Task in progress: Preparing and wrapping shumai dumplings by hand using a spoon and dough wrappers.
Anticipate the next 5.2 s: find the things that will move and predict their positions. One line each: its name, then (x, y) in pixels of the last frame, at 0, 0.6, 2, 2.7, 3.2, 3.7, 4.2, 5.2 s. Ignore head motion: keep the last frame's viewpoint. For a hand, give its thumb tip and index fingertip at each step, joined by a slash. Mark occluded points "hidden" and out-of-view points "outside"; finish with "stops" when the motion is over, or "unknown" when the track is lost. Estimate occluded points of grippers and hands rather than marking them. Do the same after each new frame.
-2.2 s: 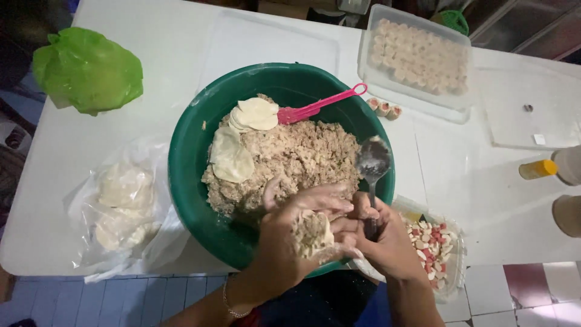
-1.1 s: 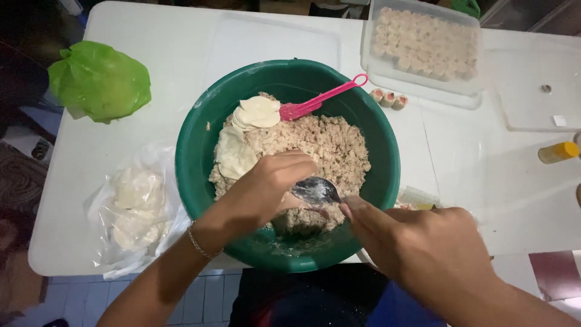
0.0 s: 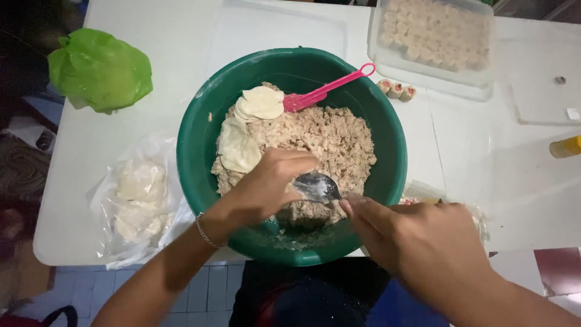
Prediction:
metal spoon: (338, 196) (353, 181) (364, 190) (351, 186) (352, 190) (334, 190) (328, 187) (334, 178)
shumai dumpling: (296, 185) (304, 166) (304, 182) (300, 175) (293, 174) (292, 179) (255, 171) (279, 208)
left hand: (311, 192)/(315, 180) (318, 190)/(315, 144) (306, 199)/(319, 156) (317, 199)/(322, 166) (307, 187)/(319, 168) (311, 191)/(317, 170) (299, 203)/(276, 180) (216, 183)/(300, 148)
right hand: (354, 216)/(354, 203) (367, 202)/(372, 200) (381, 212)/(386, 211) (368, 211)/(368, 199) (366, 207)/(373, 206) (351, 212)/(353, 198) (360, 159)/(358, 141) (285, 225)/(275, 192)

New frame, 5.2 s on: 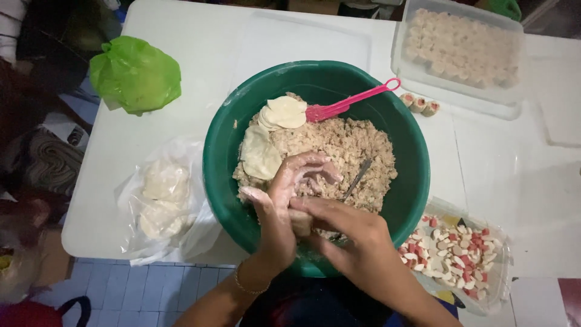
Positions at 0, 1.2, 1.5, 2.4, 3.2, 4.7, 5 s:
shumai dumpling: (300, 221) (283, 229) (286, 237) (278, 237) (293, 234) (368, 195) (369, 199)
red crab stick piece: hidden hidden hidden (463, 240) (499, 246) (399, 202) (377, 193)
left hand: (245, 194)/(323, 163) (316, 250)/(297, 234) (326, 269)/(298, 249) (307, 266)/(295, 242) (326, 255)/(312, 248) (373, 218)/(392, 189) (373, 212)/(390, 187)
right hand: (304, 237)/(296, 204) (469, 243)/(474, 231) (453, 237)/(454, 231) (458, 246)/(465, 233) (498, 250)/(497, 241) (386, 218)/(400, 200) (369, 209)/(385, 192)

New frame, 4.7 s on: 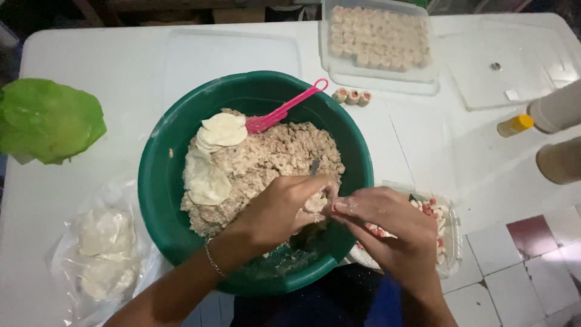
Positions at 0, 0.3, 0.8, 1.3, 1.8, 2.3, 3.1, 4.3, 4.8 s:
shumai dumpling: (315, 202) (317, 205) (307, 207) (309, 201) (305, 207) (293, 198) (271, 209) (378, 96) (379, 99)
red crab stick piece: (339, 207) (319, 204) (307, 203) (311, 201) hidden hidden hidden hidden (379, 97)
left hand: (324, 223)/(336, 191) (323, 217)/(334, 189) (316, 215)/(314, 211) (324, 221)/(336, 201) (326, 212)/(321, 210) (302, 213)/(313, 208) (212, 168)/(296, 163) (244, 181)/(252, 174) (248, 181)/(252, 173)
right hand: (331, 225)/(338, 206) (313, 220)/(322, 201) (301, 238)/(308, 207) (339, 239)/(343, 208) (302, 241)/(307, 210) (332, 221)/(340, 191) (273, 221)/(263, 196) (377, 102)/(379, 97) (381, 107)/(382, 88)

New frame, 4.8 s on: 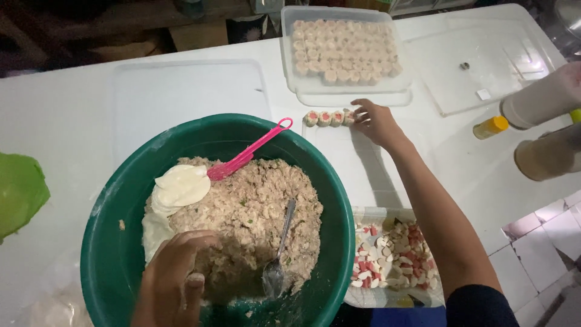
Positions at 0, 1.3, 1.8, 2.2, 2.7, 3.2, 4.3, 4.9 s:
metal spoon: (281, 248) (281, 248) (281, 248) (281, 248) (269, 274) (268, 276) (306, 221) (276, 239)
round dough wrapper: (157, 233) (157, 233) (157, 233) (166, 241) (177, 251) (164, 247) (181, 279) (177, 273)
left hand: (206, 266)/(216, 239) (201, 257)/(217, 243) (204, 252)/(217, 241) (192, 242)/(197, 228) (177, 263)/(169, 245) (146, 242)/(146, 251) (172, 256)/(194, 262) (178, 255)/(186, 254)
right hand: (354, 126)/(353, 106) (348, 129)/(346, 113) (350, 125)/(349, 116) (364, 124)/(362, 98) (305, 236)/(292, 233) (289, 248)/(282, 243) (346, 225)/(344, 217) (330, 248)/(320, 243)

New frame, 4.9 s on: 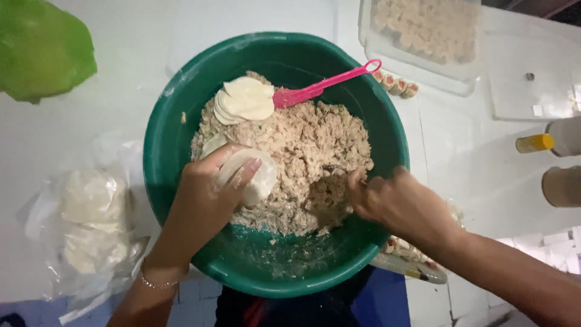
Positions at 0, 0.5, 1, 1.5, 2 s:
metal spoon: (345, 174) (342, 194) (380, 184) (412, 172) (387, 150)
round dough wrapper: (249, 176) (250, 172) (338, 188) (321, 168) (320, 178)
scoop of meat filling: hidden (319, 200) (358, 173) (402, 148) (375, 120)
left hand: (260, 158)/(258, 162) (254, 164)/(253, 160) (342, 177)/(319, 172) (316, 155)/(317, 179) (305, 199)/(304, 162)
right hand: (383, 200)/(374, 194) (356, 198)/(361, 203) (393, 204)/(386, 209) (422, 188)/(408, 191) (376, 175)/(386, 170)

